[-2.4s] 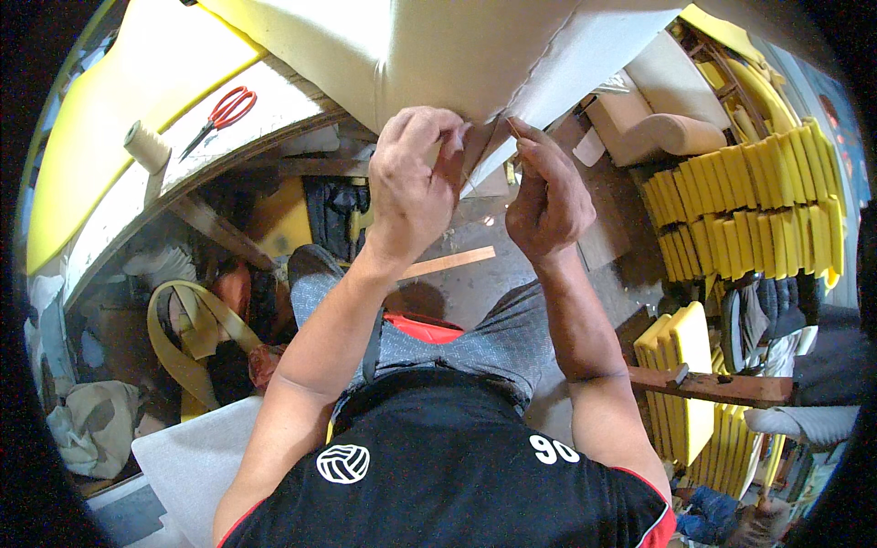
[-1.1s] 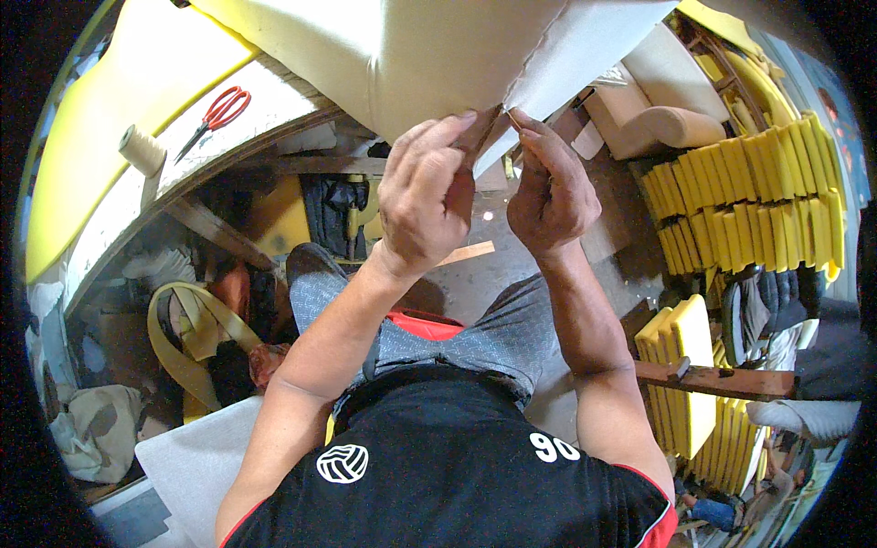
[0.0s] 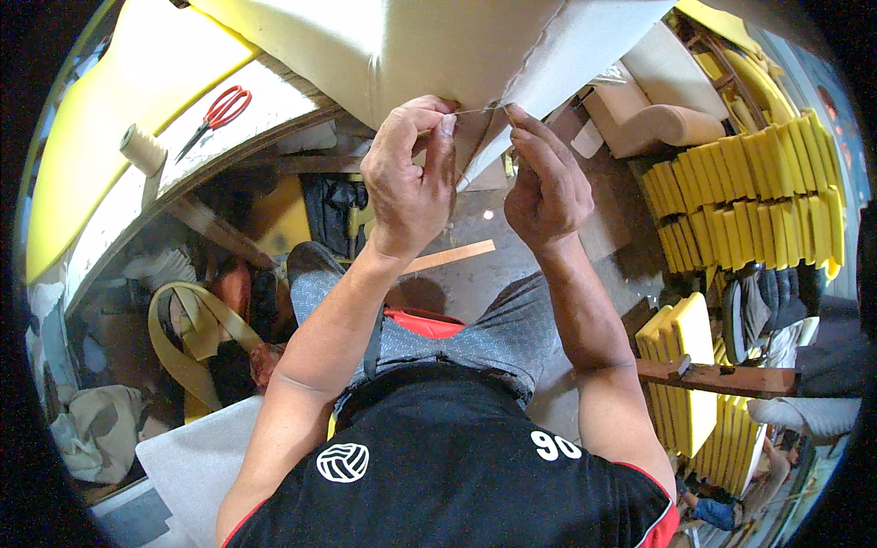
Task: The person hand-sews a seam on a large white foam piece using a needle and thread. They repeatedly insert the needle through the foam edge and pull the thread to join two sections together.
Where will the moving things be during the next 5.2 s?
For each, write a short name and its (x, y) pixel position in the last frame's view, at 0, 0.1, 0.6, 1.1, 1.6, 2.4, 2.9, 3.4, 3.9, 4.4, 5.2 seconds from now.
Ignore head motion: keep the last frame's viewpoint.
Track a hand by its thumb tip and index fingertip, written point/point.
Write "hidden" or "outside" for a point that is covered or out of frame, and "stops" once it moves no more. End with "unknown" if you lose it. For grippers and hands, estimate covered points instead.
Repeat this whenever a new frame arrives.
curved sewing needle: (504, 108) (505, 108) (503, 101) (503, 103) (504, 107) (502, 107) (494, 122) (488, 134) (491, 127) (488, 134) hidden
beige sewing thread: (473, 111) (475, 111) (485, 133) (490, 140) (491, 146) (490, 146) (500, 154) (503, 114) (499, 119) (499, 135) (539, 216)
left hand: (450, 120)/(444, 121) (451, 125)/(446, 125) (466, 160)/(466, 160) (479, 171)/(476, 168) (481, 171)/(475, 173) (479, 174)/(475, 172) (502, 205)/(503, 194) (471, 149)/(485, 142) (483, 133)/(489, 135) (462, 137)/(478, 138) (428, 217)/(423, 220)
right hand: (520, 142)/(517, 131) (521, 141)/(516, 130) (533, 116)/(523, 105) (529, 114)/(519, 99) (536, 121)/(523, 109) (529, 109)/(523, 98) (513, 100)/(511, 93) (542, 114)/(534, 91) (533, 134)/(525, 87) (535, 134)/(524, 84) (666, 335)/(647, 299)

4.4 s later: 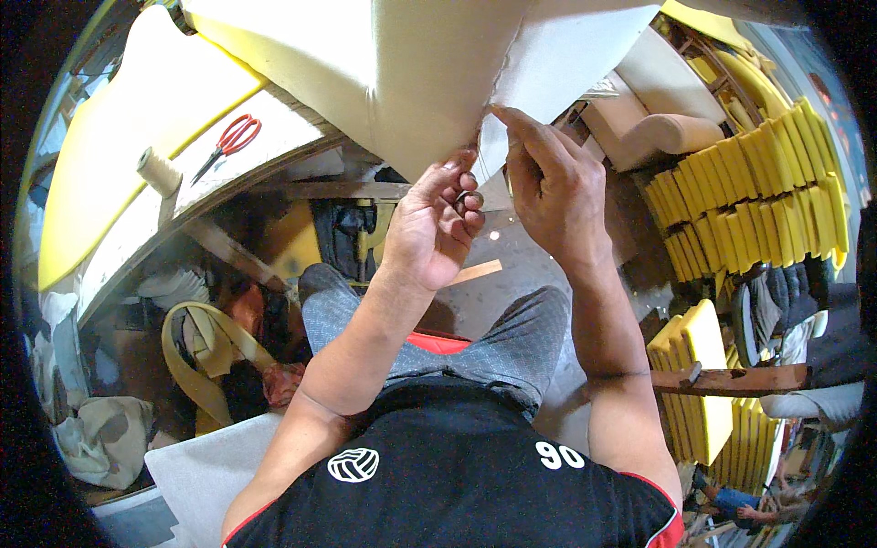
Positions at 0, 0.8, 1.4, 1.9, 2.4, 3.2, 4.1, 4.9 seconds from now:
curved sewing needle: (474, 153) hidden hidden hidden (329, 272) (491, 283) hidden (490, 141)
beige sewing thread: (482, 153) (526, 226) (417, 183) (435, 173) (380, 233) (469, 242) (504, 275) (488, 177)
left hand: (451, 158)/(465, 157) (428, 236)/(424, 239) (293, 370)/(288, 367) (288, 405)/(285, 406) (316, 303)/(315, 297) (473, 291)/(468, 279) (472, 171)/(461, 163) (480, 155)/(467, 151)
right hand: (515, 149)/(500, 105) (644, 323)/(621, 290) (505, 223)/(508, 188) (439, 196)/(417, 181) (474, 246)/(483, 211) (531, 317)/(530, 294) (660, 301)/(660, 292) (519, 164)/(515, 150)

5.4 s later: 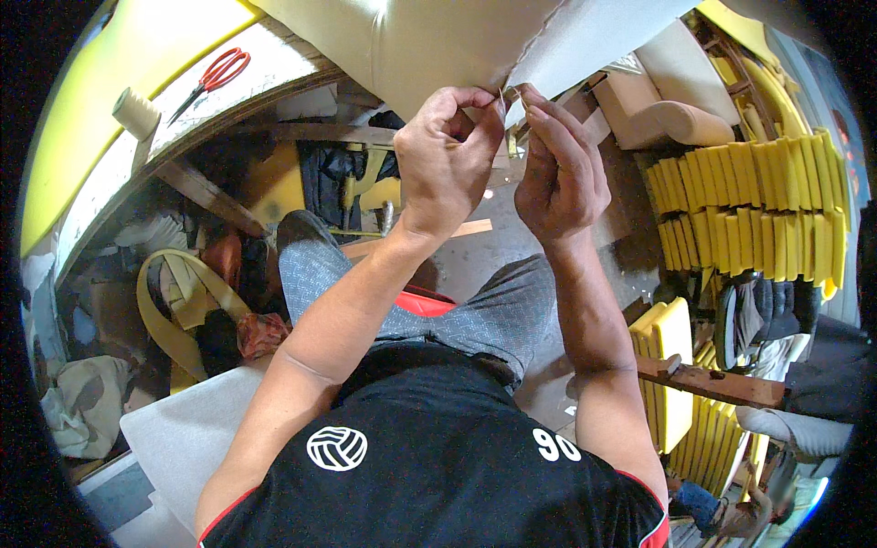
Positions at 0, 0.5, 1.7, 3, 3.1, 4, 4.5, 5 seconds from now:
beige sewing thread: (503, 116) (502, 118) (504, 120) (502, 112) (502, 112) (504, 102) (514, 96) (511, 84)
right hand: (529, 124)/(532, 109) (526, 125)/(525, 107) (538, 119)/(535, 107) (538, 107)/(532, 88) (537, 108)/(533, 89) (525, 85)/(528, 80) (532, 80)/(528, 76) (527, 83)/(540, 69)

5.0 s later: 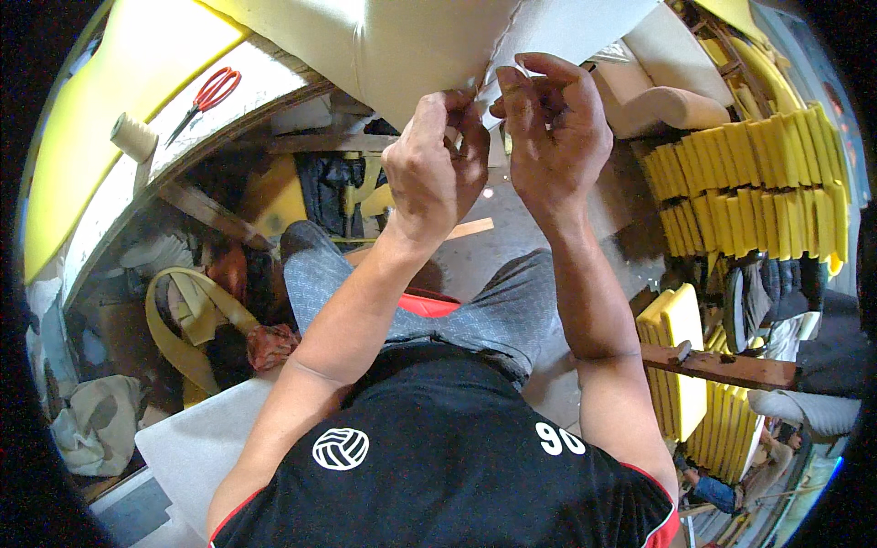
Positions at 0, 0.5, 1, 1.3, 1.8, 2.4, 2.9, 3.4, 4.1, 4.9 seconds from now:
curved sewing needle: (476, 93) (462, 118) (461, 132) (459, 130) hidden hidden hidden hidden (457, 222) (482, 97)
beige sewing thread: (491, 82) (477, 93) (584, 203) (607, 189) (551, 199) (363, 190) (360, 210) (362, 235) (457, 188) (465, 116)
left hand: (474, 119)/(464, 106) (456, 131)/(451, 122) (452, 133)/(450, 132) (461, 135)/(454, 131) (442, 162)/(432, 163) (265, 353)/(258, 347) (277, 371)/(274, 373) (287, 283)/(292, 270) (438, 222)/(442, 209) (440, 106)/(440, 100)
right hand: (505, 80)/(516, 65) (499, 100)/(498, 85) (708, 432)/(684, 439) (753, 442)/(740, 448) (699, 379)/(690, 369) (506, 153)/(506, 125) (433, 127)/(417, 115) (449, 223)/(463, 189) (476, 244)/(472, 227) (494, 130)/(502, 109)

